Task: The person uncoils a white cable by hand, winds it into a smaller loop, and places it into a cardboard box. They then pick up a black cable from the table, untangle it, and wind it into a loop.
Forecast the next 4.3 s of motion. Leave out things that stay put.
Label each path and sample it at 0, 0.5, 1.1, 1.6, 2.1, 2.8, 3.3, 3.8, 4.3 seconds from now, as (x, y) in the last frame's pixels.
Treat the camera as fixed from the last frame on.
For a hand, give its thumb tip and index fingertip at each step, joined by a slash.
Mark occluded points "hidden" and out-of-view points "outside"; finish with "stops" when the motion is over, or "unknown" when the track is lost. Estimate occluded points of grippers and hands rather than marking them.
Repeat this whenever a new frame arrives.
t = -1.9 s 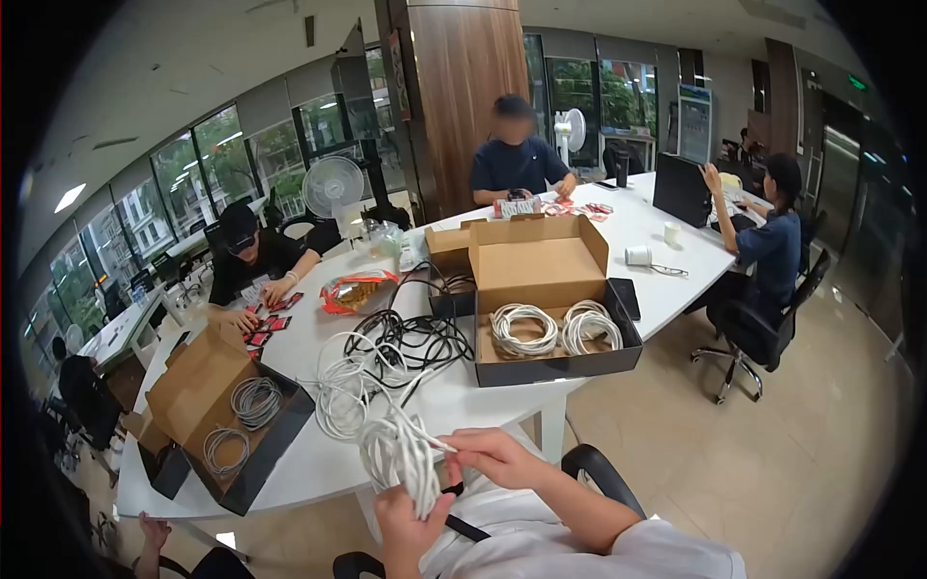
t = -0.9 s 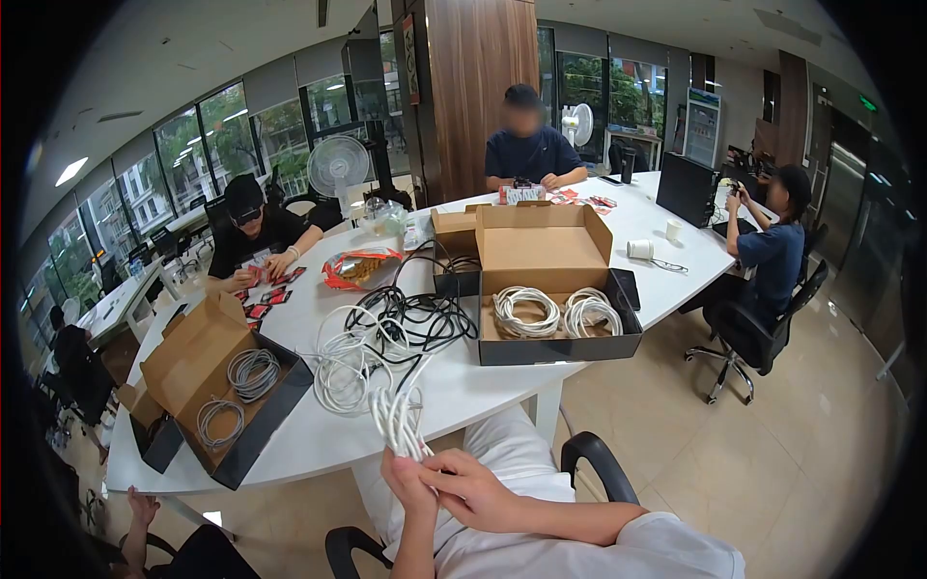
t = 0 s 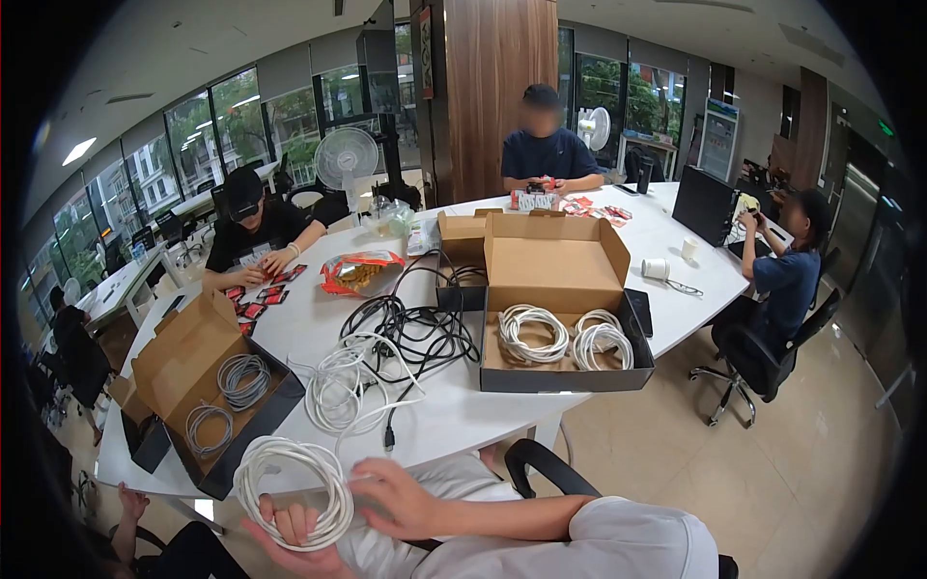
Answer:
thick white coiled cable: (293, 492) (341, 476) (330, 449) (238, 457) (233, 465) (272, 453) (199, 474) (201, 485) (216, 478)
left hand: (241, 514)/(265, 511) (260, 496)/(300, 493) (268, 469)/(297, 481) (195, 488)/(216, 495) (206, 507)/(231, 504) (251, 481)/(275, 474) (175, 513)/(192, 512) (185, 515)/(198, 512) (191, 512)/(207, 511)
right hand: (367, 508)/(349, 479) (395, 454)/(370, 455) (400, 389)/(397, 401) (472, 375)/(463, 379) (457, 342)/(437, 329) (476, 319)/(468, 314) (461, 264)/(447, 274) (430, 265)/(417, 256) (405, 326)/(402, 321)

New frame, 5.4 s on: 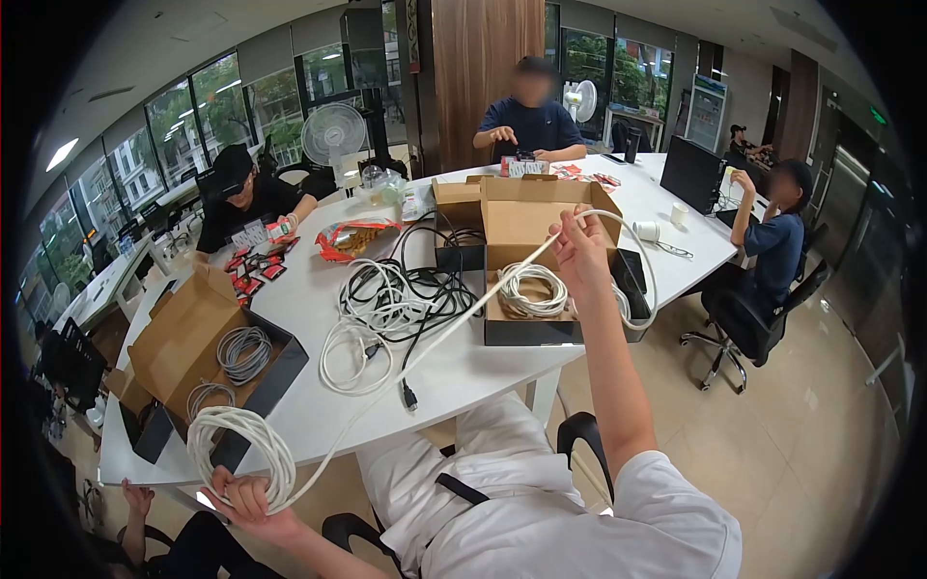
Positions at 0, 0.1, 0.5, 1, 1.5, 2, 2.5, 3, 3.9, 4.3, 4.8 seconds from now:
thick white coiled cable: (243, 457) (245, 458) (253, 455) (258, 453) (268, 437) (346, 432) (415, 442) (443, 427) (417, 411) (382, 409) (385, 411)
left hand: (202, 485)/(221, 492) (201, 487)/(220, 492) (211, 482)/(229, 486) (211, 480)/(233, 484) (228, 467)/(249, 469) (282, 448)/(312, 455) (352, 447)/(390, 461) (431, 435)/(448, 435) (375, 428)/(381, 415) (350, 436)/(361, 437) (329, 422)/(349, 422)
right hand: (570, 215)/(575, 212) (576, 213)/(581, 210) (561, 225)/(581, 238) (504, 245)/(518, 245) (423, 404)/(418, 400) (410, 402)/(394, 397) (454, 355)/(411, 369) (436, 417)/(426, 376) (417, 512)/(380, 475) (432, 530)/(392, 497) (443, 500)/(425, 496)

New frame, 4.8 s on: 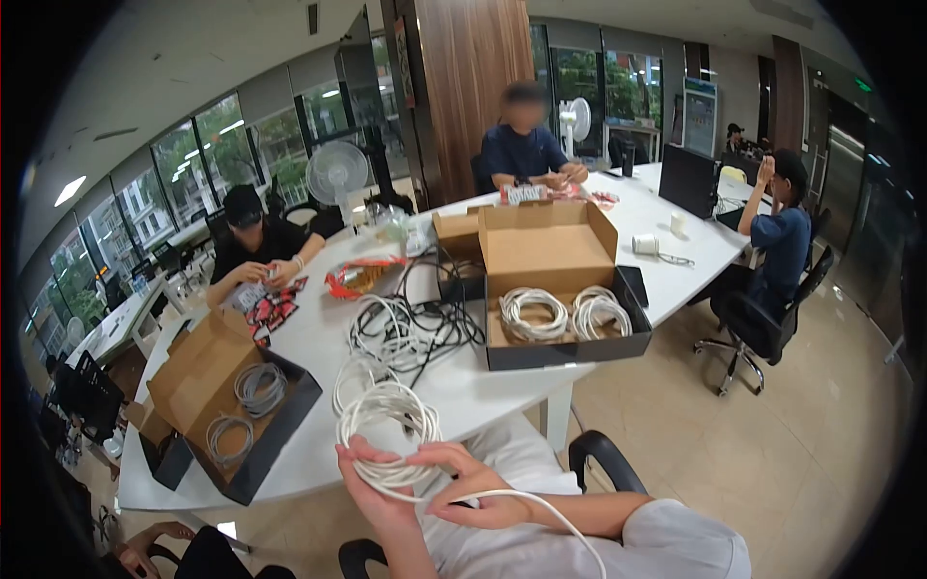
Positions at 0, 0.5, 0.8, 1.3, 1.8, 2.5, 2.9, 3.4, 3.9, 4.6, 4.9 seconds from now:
thick white coiled cable: (388, 434) (340, 448) (339, 448) (334, 437) (408, 443) (398, 451) (382, 452) (420, 450) (420, 447) (395, 453) (402, 454)
left hand: (338, 446)/(357, 445) (283, 468)/(300, 473) (281, 464)/(296, 470) (279, 457)/(292, 461) (351, 438)/(364, 447) (346, 451)/(360, 457) (325, 457)/(340, 467) (375, 455)/(387, 460) (372, 448)/(382, 457) (348, 468)/(363, 475) (384, 481)/(395, 479)
right hand: (443, 515)/(426, 510) (464, 436)/(450, 442) (464, 441)/(451, 445) (542, 456)/(531, 447) (535, 424)/(533, 433) (493, 462)/(488, 474) (470, 489)/(470, 499) (458, 459)/(465, 476) (463, 483)/(463, 491) (479, 469)/(478, 430) (462, 505)/(456, 466)

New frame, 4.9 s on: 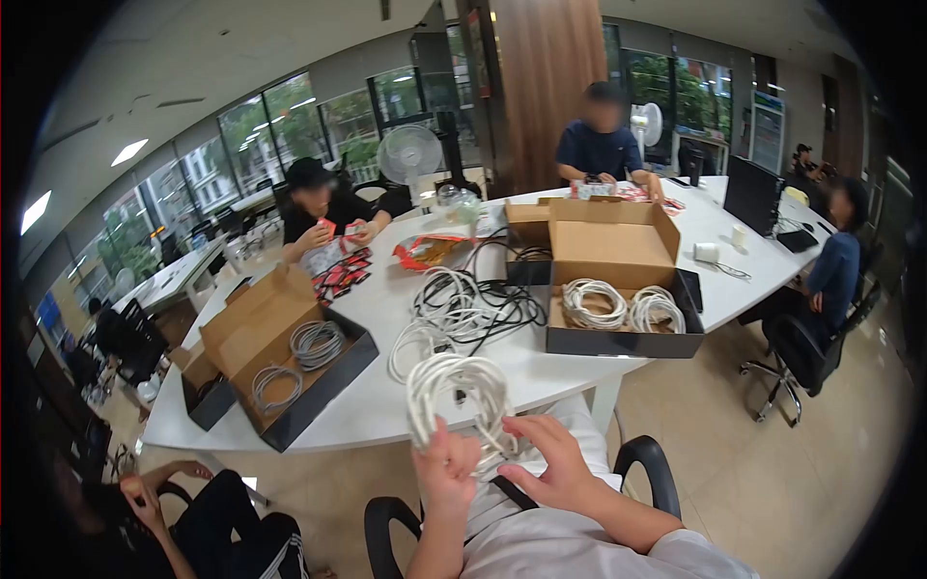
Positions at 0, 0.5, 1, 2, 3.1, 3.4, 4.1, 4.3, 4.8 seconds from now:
thick white coiled cable: (458, 407) (450, 402) (397, 412) (498, 426) (505, 439) (489, 444) (490, 443) (469, 437) (436, 414)
left hand: (435, 431)/(446, 430) (410, 430)/(428, 415) (321, 413)/(337, 422) (426, 420)/(471, 397) (437, 433)/(497, 410) (422, 442)/(480, 416) (432, 434)/(462, 438) (407, 433)/(430, 443) (389, 430)/(410, 435)
right hand: (505, 466)/(508, 424) (566, 429)/(551, 414) (675, 362)/(669, 353) (517, 432)/(515, 396) (499, 437)/(504, 381) (486, 442)/(479, 397) (499, 414)/(491, 387) (545, 395)/(544, 369) (587, 389)/(564, 417)

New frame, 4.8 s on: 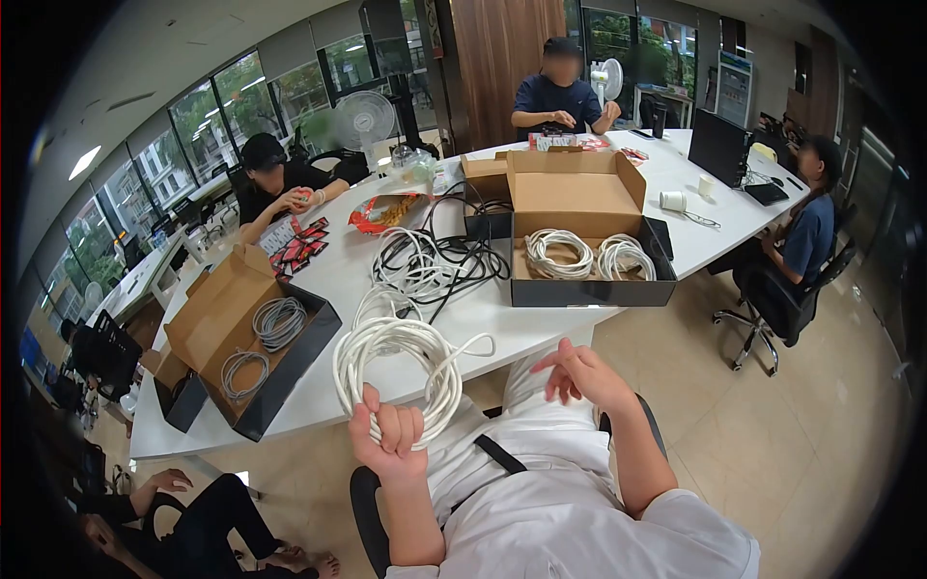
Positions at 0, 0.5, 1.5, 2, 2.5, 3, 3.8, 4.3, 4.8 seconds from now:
thick white coiled cable: (398, 381) (499, 385) (484, 377) (465, 371) (466, 375) (496, 378) (505, 386) (494, 391) (462, 387)
left hand: (352, 403)/(374, 407) (438, 383)/(454, 397) (425, 371)/(447, 364) (403, 370)/(428, 348) (409, 370)/(436, 348) (435, 372)/(477, 348) (446, 384)/(505, 376) (446, 399)/(499, 402) (415, 394)/(451, 405)
right hand: (558, 341)/(537, 373) (572, 346)/(536, 361) (561, 368)/(566, 388) (533, 387)/(546, 400) (558, 373)/(548, 368) (554, 364)/(539, 337) (563, 370)/(511, 362) (534, 374)/(485, 376) (564, 360)/(557, 327)

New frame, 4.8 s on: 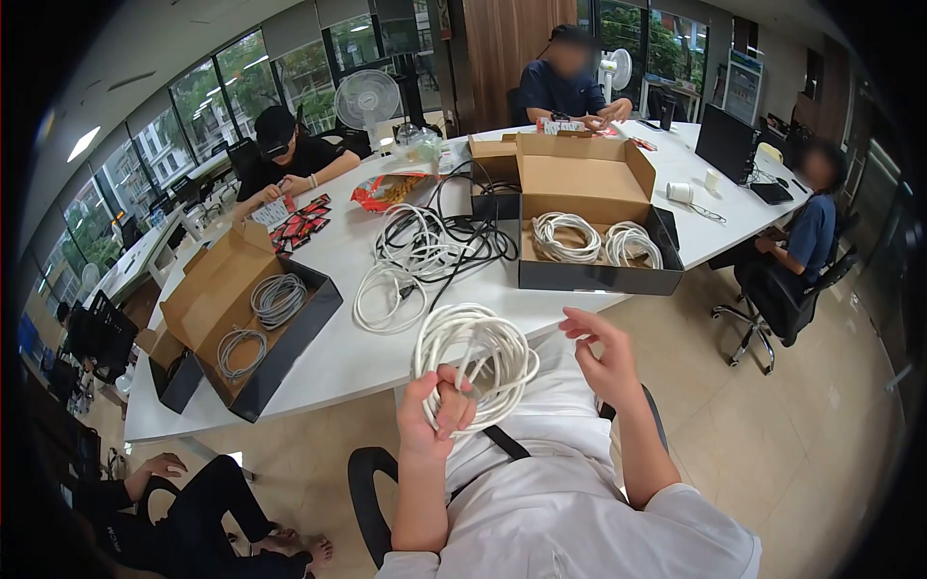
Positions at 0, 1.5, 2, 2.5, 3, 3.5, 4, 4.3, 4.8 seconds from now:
thick white coiled cable: (474, 368) (532, 377) (534, 392) (517, 392) (514, 383) (514, 395) (554, 418) (564, 429) (578, 399)
left hand: (423, 374)/(461, 386) (520, 386)/(523, 388) (523, 407)/(522, 404) (527, 428)/(527, 418) (521, 400)/(514, 391) (526, 401)/(517, 395) (547, 419)/(547, 402) (551, 436)/(555, 429) (557, 392)/(558, 395)
right hand: (575, 343)/(569, 309) (538, 315)/(534, 311) (527, 350)/(528, 321) (531, 359)/(505, 351) (534, 391)/(516, 363) (525, 393)/(518, 372) (591, 421)/(577, 402) (607, 440)/(591, 430) (617, 407)/(591, 389)

